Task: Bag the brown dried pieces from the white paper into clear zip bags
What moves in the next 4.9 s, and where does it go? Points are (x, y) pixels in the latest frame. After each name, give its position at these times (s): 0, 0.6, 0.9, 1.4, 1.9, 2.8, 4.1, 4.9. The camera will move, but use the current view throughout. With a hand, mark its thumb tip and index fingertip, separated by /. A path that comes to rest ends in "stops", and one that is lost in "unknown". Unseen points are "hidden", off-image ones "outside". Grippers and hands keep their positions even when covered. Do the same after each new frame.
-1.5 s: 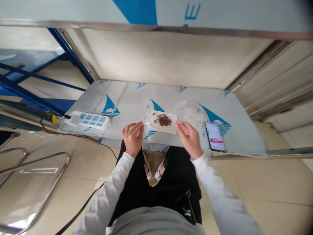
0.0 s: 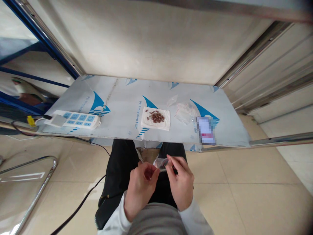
small clear zip bag: (161, 164) (161, 170) (163, 124) (155, 115) (170, 105) hidden hidden hidden
bunch of clear zip bags: (184, 111) (184, 111) (184, 111) (184, 111) (184, 111) (182, 109) (118, 117) (116, 117)
loose clear plastic bags: hidden hidden hidden hidden hidden hidden (180, 108) (178, 100)
left hand: (158, 170)/(156, 175) (151, 165)/(147, 172) (138, 150)/(138, 161) (142, 156)/(141, 165) (142, 157)/(141, 165) (145, 158)/(144, 164) (122, 114)/(113, 115) (127, 123)/(120, 116)
right hand: (169, 164)/(164, 159) (157, 182)/(156, 166) (159, 131)/(160, 123) (160, 117)/(156, 112) (169, 109)/(171, 100) (180, 115)/(180, 110) (180, 115)/(184, 106) (182, 103)/(180, 98)

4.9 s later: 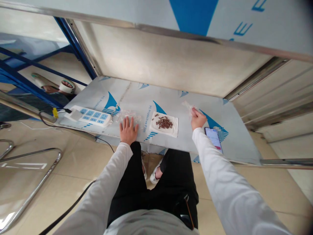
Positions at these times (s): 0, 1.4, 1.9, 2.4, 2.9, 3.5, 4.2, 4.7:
small clear zip bag: hidden hidden hidden (154, 155) (166, 157) (163, 157) (162, 158) (158, 154)
left hand: (137, 125)/(131, 117) (123, 120)/(114, 113) (118, 118)/(113, 116) (153, 153)/(149, 151) (161, 162)/(160, 158) (147, 151)/(143, 149) (161, 160)/(161, 157) (155, 158)/(155, 163)
right hand: (192, 112)/(190, 107) (139, 125)/(139, 117) (139, 133)/(140, 125) (157, 147)/(152, 148) (173, 154)/(167, 154) (172, 158)/(169, 156) (164, 165)/(165, 153) (161, 156)/(158, 153)

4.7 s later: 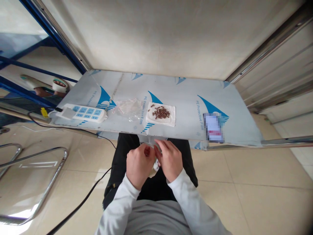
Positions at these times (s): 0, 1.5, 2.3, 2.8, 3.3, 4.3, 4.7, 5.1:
small clear zip bag: (154, 145) (159, 149) (151, 136) (157, 129) stops
left hand: (151, 148)/(151, 154) (162, 156)/(161, 136) (156, 138)/(152, 130) (162, 128)/(159, 121) (158, 127)/(154, 122) (159, 126)/(155, 122) (160, 127)/(157, 121) (163, 132)/(155, 121)
right hand: (157, 146)/(153, 144) (159, 147)/(161, 156) (166, 112)/(164, 113) (156, 128)/(154, 126) (168, 116)/(164, 114) (169, 113)/(166, 113) (158, 120)/(156, 119) (154, 131)/(153, 130)

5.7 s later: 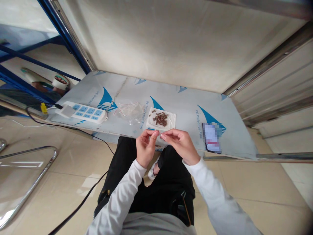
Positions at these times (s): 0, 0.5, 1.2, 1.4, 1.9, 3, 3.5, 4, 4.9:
small clear zip bag: (159, 140) (166, 140) (167, 146) (168, 146) (166, 143) (172, 147) (172, 146) (186, 124) (186, 124)
left hand: (159, 132)/(159, 135) (162, 137)/(161, 136) (168, 142)/(167, 143) (167, 141)/(165, 141) (164, 139)/(162, 142) (171, 142)/(170, 143) (165, 138)/(170, 146) (125, 112)/(123, 114) (148, 140)/(149, 139)
right hand: (162, 136)/(162, 135) (169, 136)/(169, 138) (171, 144)/(171, 142) (173, 142)/(173, 143) (172, 140)/(171, 140) (174, 145)/(174, 145) (178, 144)/(175, 142) (193, 117)/(196, 115) (158, 134)/(160, 122)

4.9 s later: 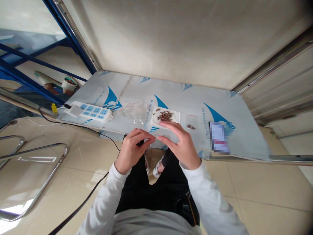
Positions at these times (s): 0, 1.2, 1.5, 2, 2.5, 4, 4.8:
small clear zip bag: (154, 141) (161, 152) (157, 149) (158, 150) (151, 150) (164, 133) (153, 135)
left hand: (153, 140)/(153, 139) (166, 155)/(165, 145) (158, 151)/(158, 139) (159, 156)/(161, 142) (158, 152)/(154, 147) (171, 134)/(167, 130) (160, 134)/(156, 131)
right hand: (163, 134)/(165, 121) (164, 154)/(160, 156) (164, 149)/(157, 154) (157, 155)/(159, 151) (170, 128)/(169, 122) (163, 133)/(160, 127) (171, 123)/(167, 122)

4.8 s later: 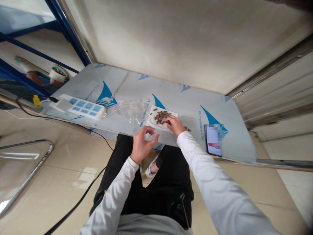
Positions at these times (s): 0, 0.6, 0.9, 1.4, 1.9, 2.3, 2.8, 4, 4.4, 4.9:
small clear zip bag: (150, 136) (151, 135) (155, 137) (152, 137) (151, 137) (154, 137) (155, 138) (160, 146) (160, 144) (163, 143)
left hand: (157, 135)/(153, 132) (159, 134)/(155, 131) (161, 138)/(158, 135) (159, 136)/(156, 133) (159, 135)/(155, 132) (161, 136)/(158, 133) (160, 139)/(160, 134) (159, 138)/(158, 138) (157, 137)/(155, 137) (155, 137)/(154, 137)
right hand: (168, 123)/(164, 122) (166, 120)/(164, 118) (157, 136)/(155, 138) (157, 132)/(153, 132) (171, 125)/(169, 124) (171, 124)/(170, 123) (156, 138)/(155, 137) (161, 140)/(160, 138) (165, 140)/(163, 140) (171, 141)/(171, 141)

